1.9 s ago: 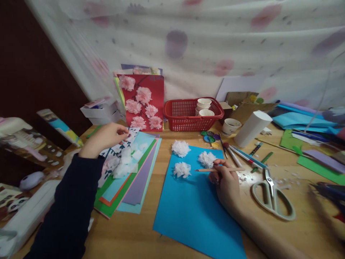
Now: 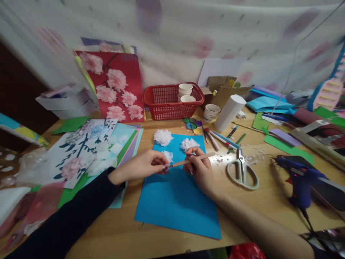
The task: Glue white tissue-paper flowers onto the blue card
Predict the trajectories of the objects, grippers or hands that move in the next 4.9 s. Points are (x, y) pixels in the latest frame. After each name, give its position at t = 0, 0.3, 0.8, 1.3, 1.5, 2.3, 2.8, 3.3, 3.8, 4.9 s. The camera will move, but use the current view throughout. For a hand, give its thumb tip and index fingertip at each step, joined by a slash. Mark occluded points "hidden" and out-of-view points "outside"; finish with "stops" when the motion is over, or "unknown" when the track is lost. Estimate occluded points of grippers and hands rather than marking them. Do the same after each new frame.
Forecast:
wooden pencil: (192, 160) (194, 160) (188, 165) (183, 166) (184, 165) (185, 166) (187, 165) (189, 168) (183, 165) (183, 165)
left hand: (167, 168)/(168, 170) (161, 163)/(164, 166) (163, 160)/(167, 163) (163, 161)/(168, 162) (161, 162)/(165, 159) (165, 163)/(165, 165) (163, 162)/(166, 162) (163, 160)/(166, 163) (163, 161)/(166, 162) (164, 177)/(168, 151)
right hand: (188, 155)/(188, 154) (188, 155)/(187, 154) (181, 161)/(178, 161) (177, 163)/(174, 162) (177, 162)/(174, 162) (179, 162)/(175, 162) (181, 160)/(178, 161) (181, 163)/(178, 163) (177, 162)/(174, 162) (177, 161)/(174, 161)

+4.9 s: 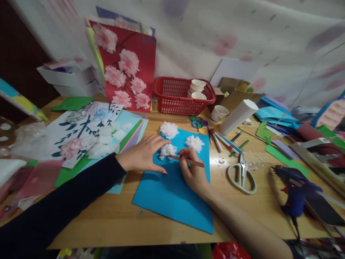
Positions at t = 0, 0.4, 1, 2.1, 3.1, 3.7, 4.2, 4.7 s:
wooden pencil: (188, 161) (176, 161) (197, 153) (200, 155) (193, 160) (195, 160) (196, 159) (193, 160)
small white tissue square: hidden hidden hidden (141, 144) (169, 166) (169, 166) (168, 162) (166, 157)
left hand: (166, 170)/(173, 145) (163, 178)/(170, 138) (114, 121)/(114, 120) (140, 143)/(137, 141) (170, 167)/(176, 157) (168, 166)/(174, 154) (168, 162)/(171, 151) (164, 155)/(169, 144)
right hand: (182, 156)/(179, 156) (175, 162)/(170, 163) (193, 148)/(193, 148) (196, 150)/(195, 149) (189, 155)/(188, 155) (192, 155)/(191, 154) (193, 153)/(191, 153) (186, 154)/(184, 155)

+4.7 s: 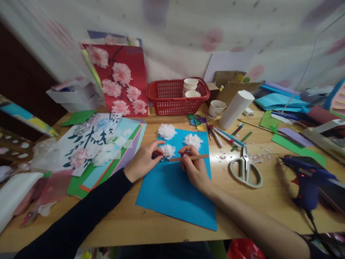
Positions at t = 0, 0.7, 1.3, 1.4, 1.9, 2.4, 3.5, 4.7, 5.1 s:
wooden pencil: (189, 158) (183, 158) (182, 157) (187, 155) (196, 148) (195, 150) (191, 156) stops
small white tissue square: hidden hidden hidden hidden hidden (129, 141) (169, 165) (167, 165) (166, 158)
left hand: (162, 156)/(166, 145) (164, 158)/(167, 145) (164, 175)/(163, 142) (163, 176)/(163, 141) (131, 133)/(131, 134) (124, 138)/(122, 140) (166, 166)/(169, 158) (167, 169)/(172, 161) (164, 160)/(164, 157)
right hand: (182, 153)/(180, 154) (178, 155)/(175, 154) (177, 152)/(176, 152) (181, 151)/(181, 150) (191, 145)/(193, 143) (191, 146)/(193, 144) (186, 152)/(185, 151) stops

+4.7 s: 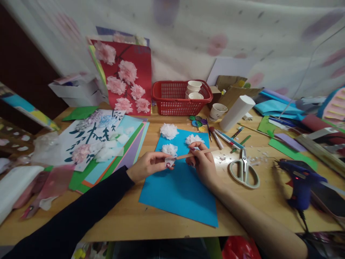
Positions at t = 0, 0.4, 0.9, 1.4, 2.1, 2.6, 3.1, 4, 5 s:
wooden pencil: (194, 155) (196, 154) (195, 156) (198, 154) (194, 155) (194, 154) (190, 154) (188, 156) (184, 158)
small white tissue square: (170, 163) (169, 157) (172, 162) (172, 162) (171, 166) (158, 153) (167, 156) (168, 155) hidden
left hand: (171, 168)/(175, 160) (168, 159)/(167, 156) (171, 165)/(167, 167) (172, 167)/(168, 157) (174, 171)/(174, 162) (161, 153)/(159, 151) (165, 158)/(167, 159) (165, 154)/(167, 155) (165, 171)/(166, 145)
right hand: (192, 149)/(190, 148) (190, 150)/(189, 149) (190, 150)/(189, 150) (194, 149)/(194, 148) (188, 152)/(187, 151) (189, 149)/(188, 148) (185, 149)/(183, 148) (182, 151)/(180, 150) (179, 153)/(176, 149)

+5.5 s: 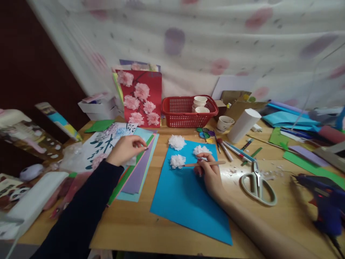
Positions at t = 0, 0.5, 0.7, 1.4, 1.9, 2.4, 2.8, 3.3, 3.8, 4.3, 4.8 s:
wooden pencil: (204, 164) (204, 163) (204, 164) (204, 164) (204, 164) (204, 163) (204, 164) (204, 164) (203, 164) (204, 164) (201, 171)
small white tissue square: hidden hidden hidden hidden hidden hidden hidden hidden (131, 146) (142, 145) (180, 179)
left hand: (147, 148)/(145, 148) (124, 151)/(120, 153) (125, 145)/(122, 148) (128, 143)/(128, 143) (131, 144)/(127, 145) (138, 141)/(128, 150) (135, 144)/(129, 149) (132, 148)/(128, 151) (131, 150)/(133, 139) (141, 147)/(141, 137) (180, 178)/(181, 162)
right hand: (199, 159)/(198, 157) (198, 158)/(198, 157) (198, 159)/(197, 157) (197, 159)/(197, 158) (198, 159)/(197, 158) (198, 160)/(197, 158) (198, 160)/(197, 159) (198, 160)/(197, 159) (198, 159)/(198, 159) (198, 159)/(198, 159) (195, 166)/(193, 167)

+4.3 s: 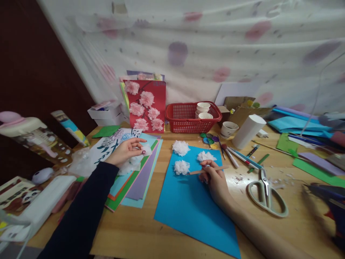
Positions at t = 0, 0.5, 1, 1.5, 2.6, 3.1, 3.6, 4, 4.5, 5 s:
wooden pencil: (208, 170) (205, 178) (204, 177) (207, 176) (201, 180) (200, 181) (200, 179) (201, 178) stops
small white tissue square: (147, 150) (184, 186) (183, 188) (184, 181) (186, 184) (183, 186) (184, 186) (184, 186) (184, 186) (181, 184)
left hand: (146, 152)/(146, 142) (184, 184)/(185, 168) (186, 188)/(186, 172) (183, 180)/(180, 166) (186, 184)/(182, 176) (184, 184)/(183, 176) (182, 187)/(183, 176) (186, 185)/(182, 176) (186, 182)/(180, 173) (183, 181)/(179, 177)
right hand: (202, 165)/(202, 165) (199, 173)/(197, 173) (198, 173)/(196, 173) (201, 172)/(199, 172) (197, 179)/(193, 171) (198, 178)/(194, 169) (199, 175)/(196, 168) (199, 174)/(196, 168) (200, 174)/(197, 167) (201, 172)/(199, 167)

